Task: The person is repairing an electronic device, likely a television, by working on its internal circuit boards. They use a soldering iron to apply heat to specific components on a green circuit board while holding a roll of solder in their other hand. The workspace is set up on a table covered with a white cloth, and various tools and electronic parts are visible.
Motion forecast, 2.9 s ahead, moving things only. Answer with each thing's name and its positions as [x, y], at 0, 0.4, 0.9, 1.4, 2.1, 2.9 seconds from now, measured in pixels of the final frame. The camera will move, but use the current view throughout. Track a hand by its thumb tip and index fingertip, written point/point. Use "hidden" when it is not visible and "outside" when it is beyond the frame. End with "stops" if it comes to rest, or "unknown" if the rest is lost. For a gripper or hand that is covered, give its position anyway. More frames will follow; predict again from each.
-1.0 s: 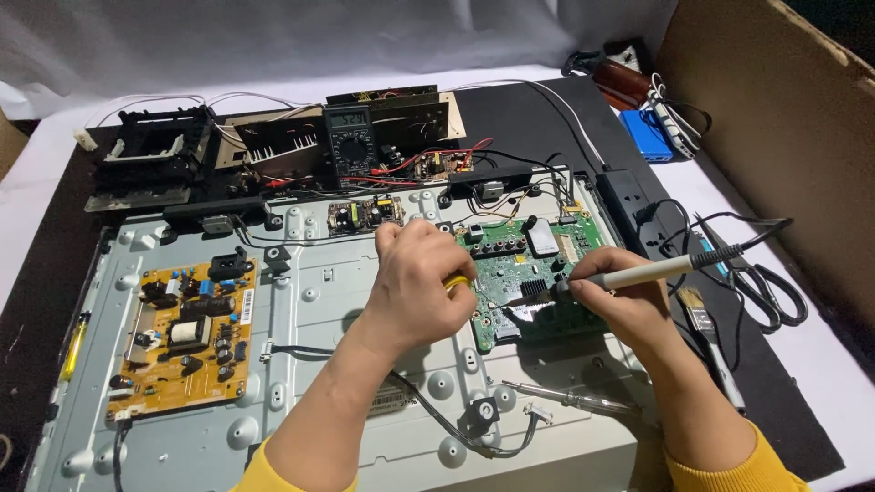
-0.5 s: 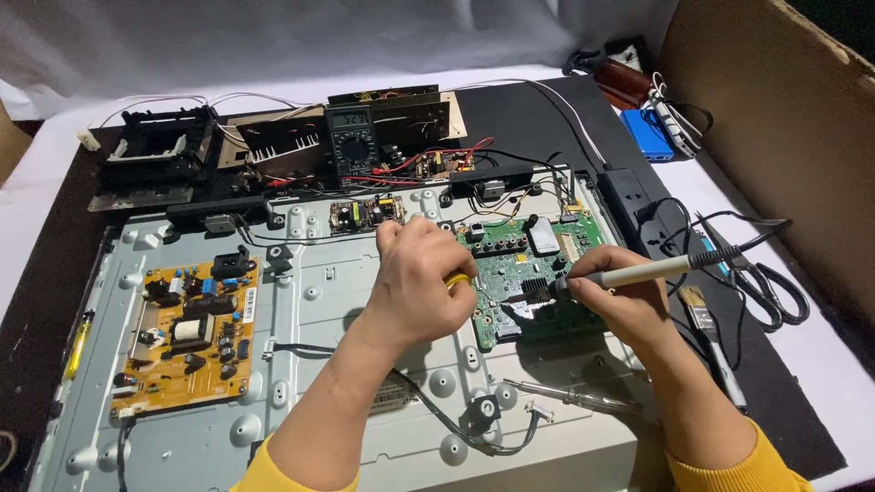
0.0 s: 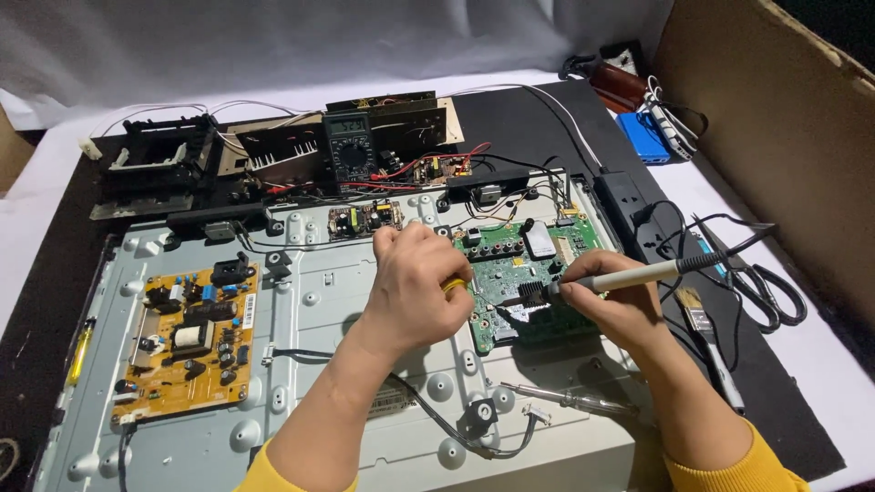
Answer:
white soldering iron: [633, 276] [641, 274] [633, 278] [663, 271] [642, 273] [641, 278]
right hand: [561, 283]/[561, 281] [568, 284]/[572, 281] [562, 285]/[562, 283] [585, 277]/[590, 281] [576, 283]/[577, 288] [572, 290]/[580, 293]

